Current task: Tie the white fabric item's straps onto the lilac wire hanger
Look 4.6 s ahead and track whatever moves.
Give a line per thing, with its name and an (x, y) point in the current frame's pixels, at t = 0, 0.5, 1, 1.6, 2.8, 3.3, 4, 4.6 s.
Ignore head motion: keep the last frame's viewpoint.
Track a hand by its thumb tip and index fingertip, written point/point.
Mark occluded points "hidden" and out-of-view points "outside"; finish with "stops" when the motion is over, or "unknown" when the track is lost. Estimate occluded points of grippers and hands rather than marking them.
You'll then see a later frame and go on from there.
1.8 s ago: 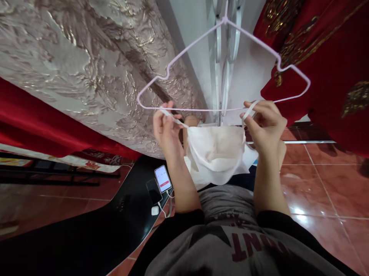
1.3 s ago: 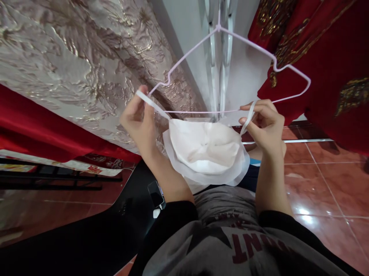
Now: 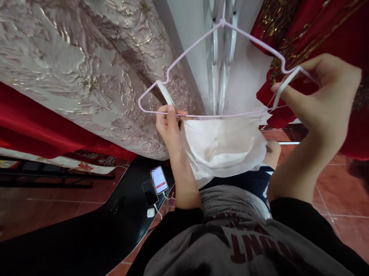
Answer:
lilac wire hanger: (226, 77) (223, 77) (229, 74) (222, 76) (215, 75) (217, 76) (223, 76) (221, 76)
white fabric garment with straps: (224, 146) (216, 148) (219, 151) (216, 149) (219, 147) (224, 144) (213, 152) (202, 149)
left hand: (169, 99)/(173, 110) (181, 104)/(176, 110) (159, 118)/(174, 124) (168, 105)/(179, 114) (162, 104)/(174, 113) (160, 105)/(172, 114) (162, 116)/(163, 111) (123, 96)/(125, 89)
right hand: (269, 92)/(284, 84) (216, 137)/(216, 112) (221, 131)/(226, 110) (219, 132)/(224, 109) (265, 108)/(260, 117) (303, 80)/(328, 56) (241, 116)/(246, 114) (240, 115)/(242, 117)

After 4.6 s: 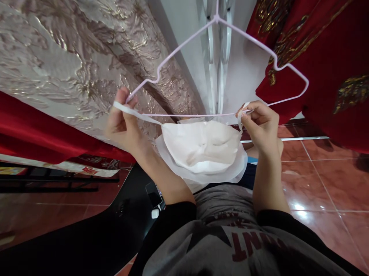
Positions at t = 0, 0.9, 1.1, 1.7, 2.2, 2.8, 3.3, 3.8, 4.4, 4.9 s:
lilac wire hanger: (217, 74) (224, 74) (227, 72) (213, 75) (212, 75) (219, 75) (212, 75) (206, 76) (213, 74) (209, 75)
white fabric garment with straps: (202, 150) (210, 149) (213, 149) (224, 144) (214, 148) (217, 150) (208, 149) (217, 149) (228, 143) (215, 151)
left hand: (121, 100)/(122, 93) (160, 104)/(147, 101) (169, 105)/(166, 104) (161, 105)/(155, 109) (162, 106)/(159, 111) (159, 110)/(174, 108) (151, 110)/(156, 105) (158, 105)/(169, 117) (161, 105)/(173, 118) (156, 115)/(158, 111)
right hand: (238, 113)/(241, 115) (225, 122)/(240, 115) (229, 121)/(239, 113) (274, 77)/(281, 71) (230, 121)/(229, 109) (233, 109)/(235, 114) (227, 113)/(228, 117) (255, 102)/(251, 105) (314, 75)/(327, 65) (235, 115)/(239, 115)

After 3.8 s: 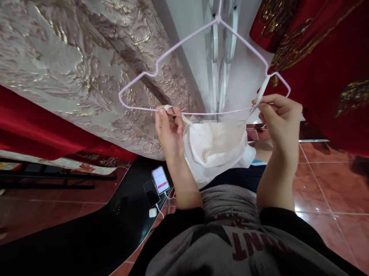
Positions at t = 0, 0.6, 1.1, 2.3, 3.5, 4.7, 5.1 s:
lilac wire hanger: (210, 74) (217, 73) (212, 74) (221, 76) (225, 73) (224, 72) (234, 71)
white fabric garment with straps: (218, 149) (230, 143) (216, 151) (205, 149) (213, 148) (215, 145) (213, 147)
left hand: (160, 102)/(171, 115) (163, 103)/(175, 116) (157, 113)/(160, 108) (139, 76)/(142, 74) (164, 103)/(168, 107) (169, 104)/(172, 114) (180, 115)/(185, 117)
right hand: (258, 103)/(254, 106) (318, 78)/(331, 68) (238, 116)/(242, 115) (247, 113)/(247, 115) (243, 111)/(249, 113) (290, 77)/(306, 53) (231, 115)/(232, 114)

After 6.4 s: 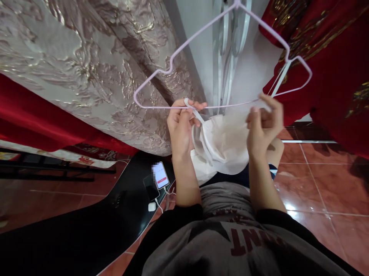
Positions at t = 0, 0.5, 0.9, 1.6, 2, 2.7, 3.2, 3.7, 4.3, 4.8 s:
lilac wire hanger: (228, 65) (225, 66) (227, 67) (233, 68) (229, 68) (239, 68) (241, 69) (236, 64) stops
white fabric garment with straps: (222, 144) (226, 145) (225, 145) (234, 143) (221, 150) (214, 148) (219, 147) (222, 144) (228, 143) (227, 144)
left hand: (192, 100)/(193, 106) (189, 101)/(188, 106) (186, 99)/(186, 107) (186, 99)/(181, 106) (193, 105)/(187, 109) (167, 92)/(158, 79) (155, 80)/(162, 91) (190, 101)/(189, 108) (187, 103)/(185, 112) (189, 103)/(186, 115)
right hand: (235, 107)/(235, 104) (262, 107)/(262, 112) (274, 87)/(270, 75) (340, 102)/outside (238, 117)/(239, 107) (243, 110)/(246, 108) (238, 110)/(244, 108) (287, 102)/(304, 86) (294, 68)/(300, 59) (277, 70)/(294, 38)

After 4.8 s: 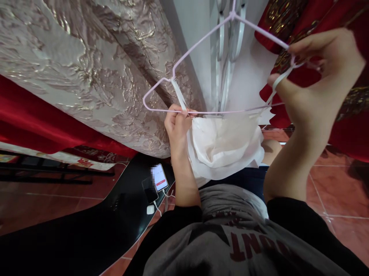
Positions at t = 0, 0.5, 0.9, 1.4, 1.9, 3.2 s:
white fabric garment with straps: (225, 146) (223, 147) (220, 150) (217, 148) (222, 146) (207, 151)
left hand: (188, 106)/(185, 117) (185, 106)/(192, 116) (143, 111)/(164, 110) (170, 104)/(178, 108) (170, 99)/(177, 114) (135, 110)/(133, 106)
right hand: (272, 75)/(286, 47) (237, 113)/(237, 112) (238, 110)/(239, 113) (235, 114)/(233, 109) (273, 97)/(264, 88) (248, 113)/(250, 116)

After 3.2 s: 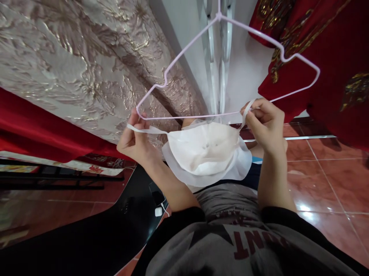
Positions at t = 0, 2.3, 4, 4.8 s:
lilac wire hanger: (224, 74) (227, 70) (217, 71) (213, 73)
white fabric garment with straps: (205, 152) (220, 145) (219, 146) (225, 142)
left hand: (134, 117)/(132, 114) (174, 111)/(173, 116) (167, 108)/(178, 114) (163, 109)/(174, 116)

